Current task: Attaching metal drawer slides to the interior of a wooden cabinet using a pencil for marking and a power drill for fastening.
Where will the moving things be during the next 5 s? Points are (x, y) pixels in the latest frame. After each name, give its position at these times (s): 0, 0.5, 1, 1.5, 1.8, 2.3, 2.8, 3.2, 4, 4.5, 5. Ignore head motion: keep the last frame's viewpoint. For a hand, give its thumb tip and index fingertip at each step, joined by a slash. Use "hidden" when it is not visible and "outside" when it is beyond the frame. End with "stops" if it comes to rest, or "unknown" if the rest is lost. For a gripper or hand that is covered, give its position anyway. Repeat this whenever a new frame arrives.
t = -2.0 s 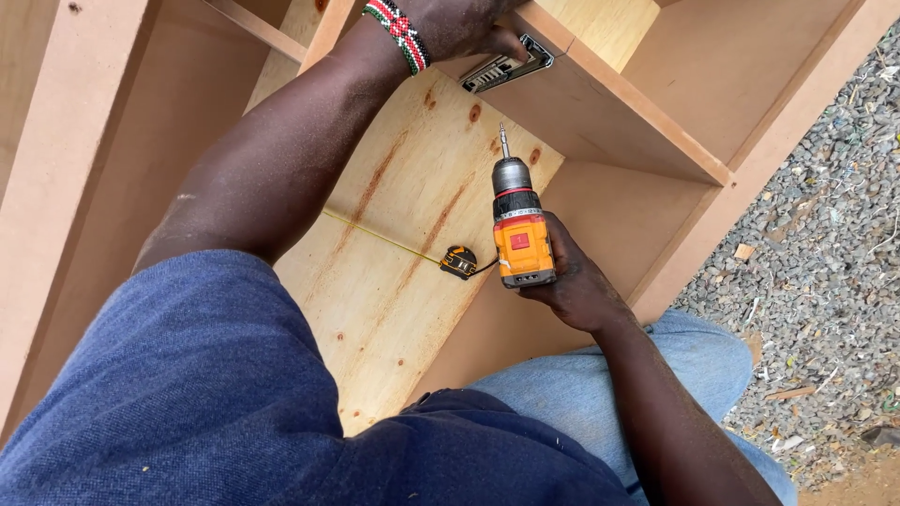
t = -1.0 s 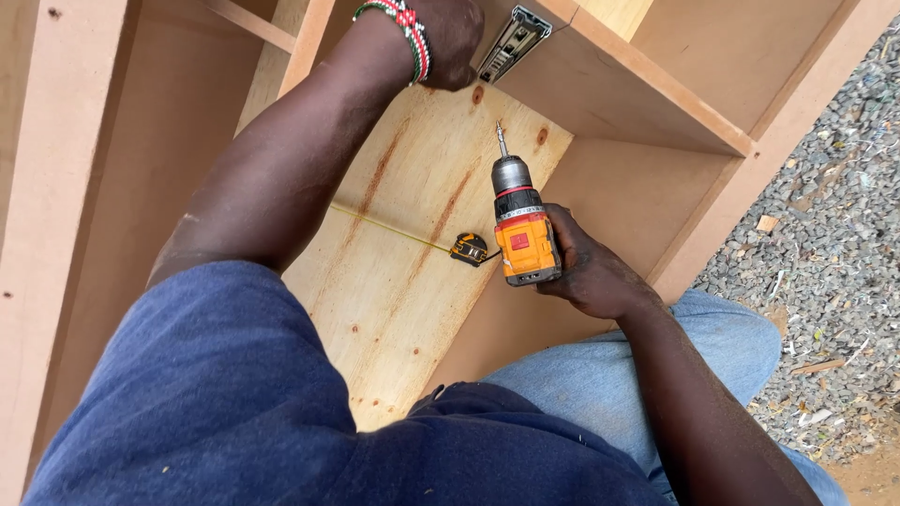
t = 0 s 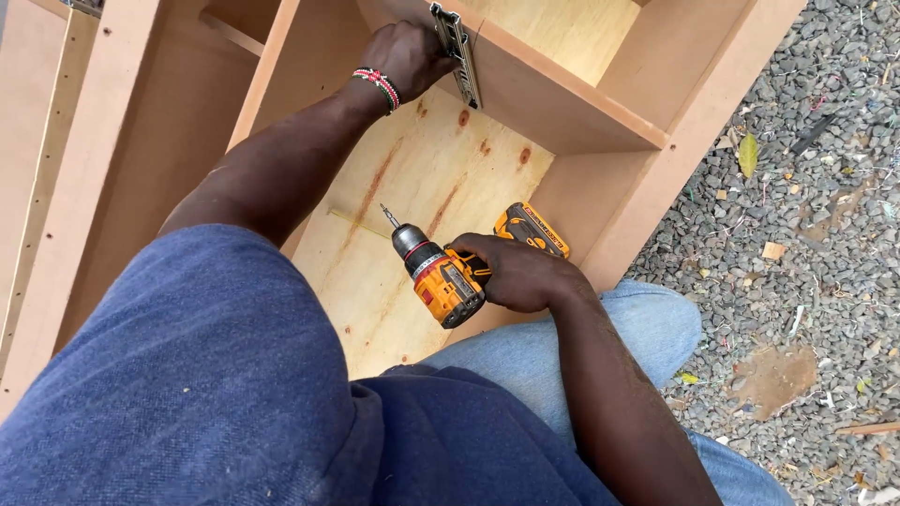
metal drawer slide: (458, 53) (457, 46) (453, 37) (472, 46) (465, 48) (465, 42) (473, 46) stops
left hand: (458, 60)/(436, 64) (448, 32)/(427, 52) (447, 42)/(419, 65) (457, 50)/(412, 54) (458, 48)/(411, 54) (455, 49)/(413, 55) (460, 50)/(417, 57) stops
right hand: (485, 284)/(451, 262) (488, 292)/(450, 267) (493, 293)/(441, 261) (488, 290)/(444, 251) (476, 285)/(440, 240) (486, 282)/(448, 244) (484, 280)/(454, 254) stops

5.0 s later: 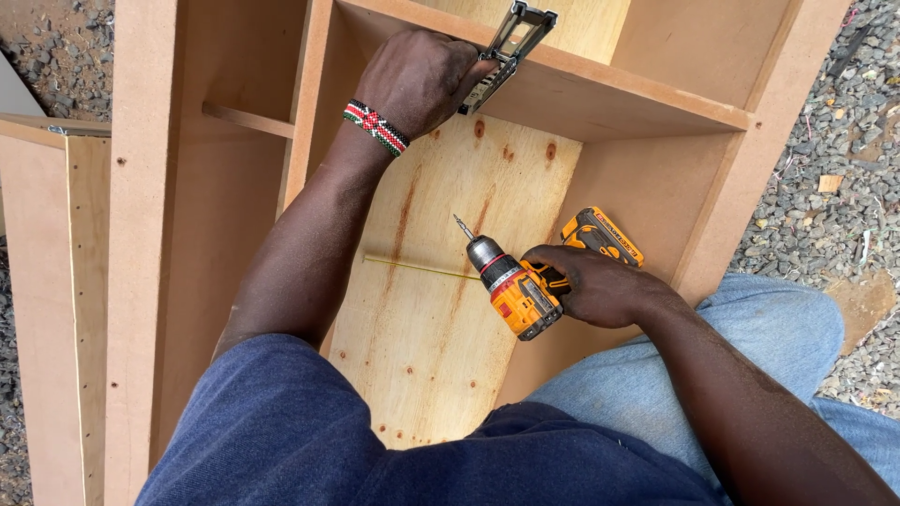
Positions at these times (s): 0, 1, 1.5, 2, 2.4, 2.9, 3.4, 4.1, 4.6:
orange cordless drill: (529, 282) (528, 281) (521, 263) (496, 214) (503, 204) (491, 206) (477, 204) stops
metal drawer slide: (506, 56) (505, 56) (500, 63) (494, 74) (493, 74) (494, 71) (499, 59) stops
right hand: (567, 298)/(527, 276) (564, 296)/(526, 272) (549, 281)/(526, 258) (510, 238)/(508, 203) (513, 228)/(515, 196) (501, 227)/(502, 193) (485, 226)/(489, 190) stops

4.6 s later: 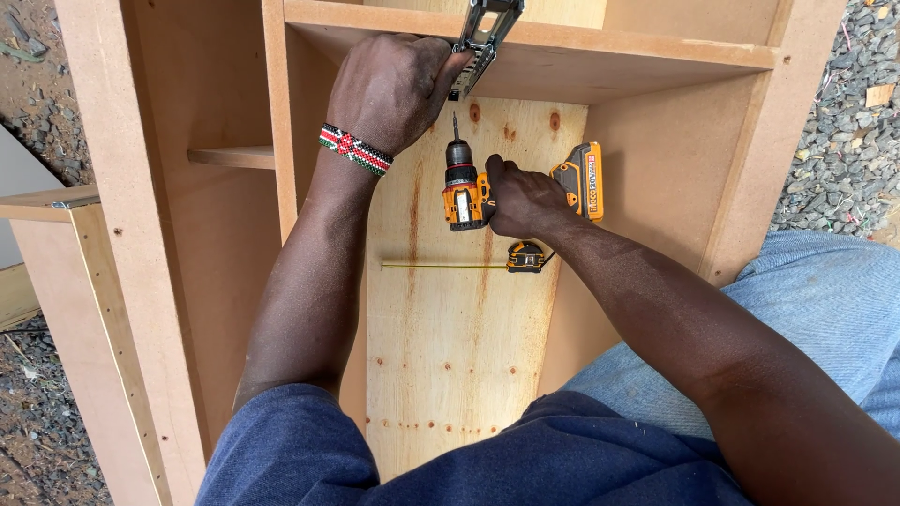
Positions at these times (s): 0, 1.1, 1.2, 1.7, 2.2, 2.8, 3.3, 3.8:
orange cordless drill: (487, 197) (484, 183) stops

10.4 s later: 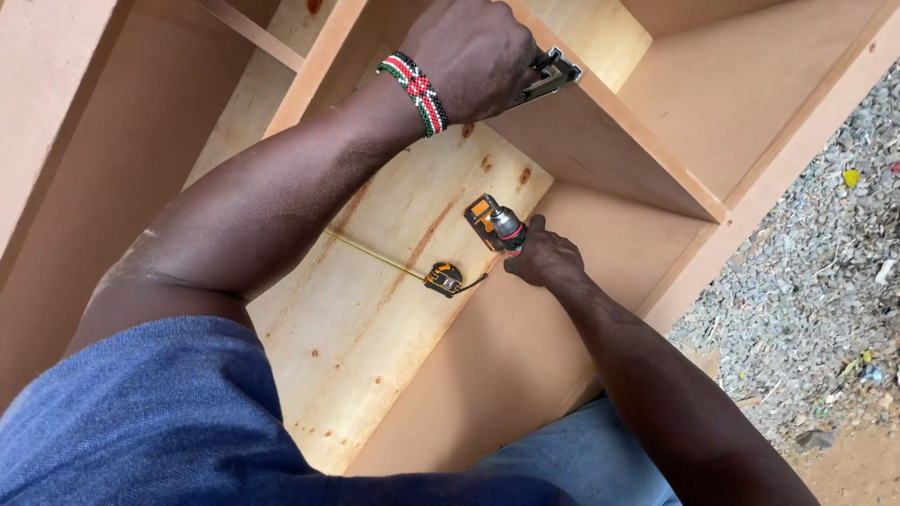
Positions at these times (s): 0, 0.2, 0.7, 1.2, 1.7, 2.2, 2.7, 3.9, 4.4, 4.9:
orange cordless drill: (503, 229) (508, 234) (509, 228) (549, 255) stops
metal drawer slide: (544, 76) (542, 77) (527, 91) (540, 85) (533, 84) (531, 87) (536, 87) (543, 85) stops
left hand: (531, 66)/(487, 73) (516, 78)/(500, 76) (525, 74)/(492, 75) (538, 80)/(502, 71) (528, 76)/(498, 72) (531, 75)/(496, 76) (513, 77)/(492, 88) (503, 79)/(497, 92) (501, 81)/(497, 91) (507, 77)/(498, 91)
right hand: (512, 264)/(532, 239) (512, 264)/(528, 235) (507, 256)/(535, 230) (507, 253)/(545, 224) (534, 168)/(538, 150) (512, 141)/(557, 98) (488, 153)/(556, 100) stops

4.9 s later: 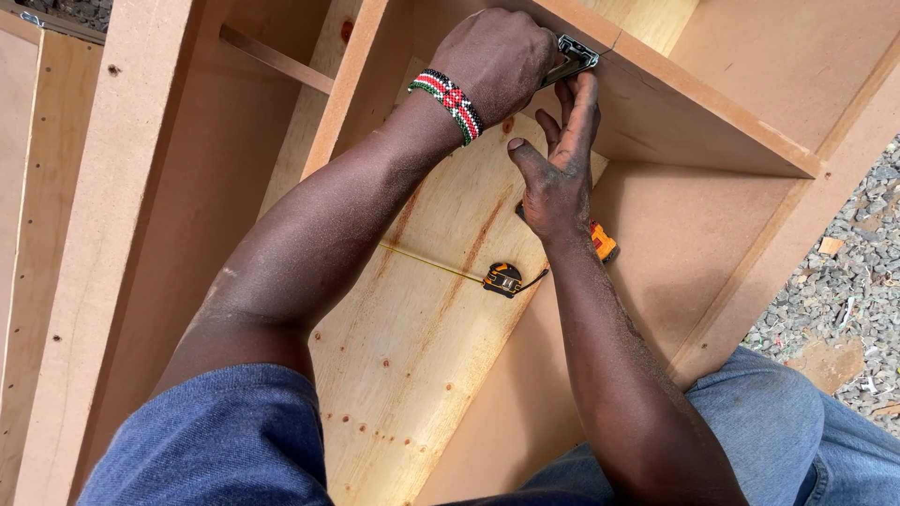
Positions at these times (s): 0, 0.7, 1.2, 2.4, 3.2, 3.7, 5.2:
orange cordless drill: (598, 240) (598, 240) (598, 240) (746, 382) (585, 269) (536, 184) (536, 184)
metal drawer slide: (572, 58) (572, 60) (569, 60) (551, 67) (565, 59) stops
left hand: (529, 62)/(522, 79) (529, 67)/(526, 77) (549, 60)/(519, 73) (552, 49)/(512, 61) (532, 49)/(518, 72) (533, 55)/(520, 68) (538, 56)/(515, 65)
right hand: (521, 147)/(584, 72) (520, 147)/(585, 73) (516, 146)/(584, 73) outside (538, 310)/(542, 230) (546, 224)/(547, 184) (540, 218)/(547, 178)

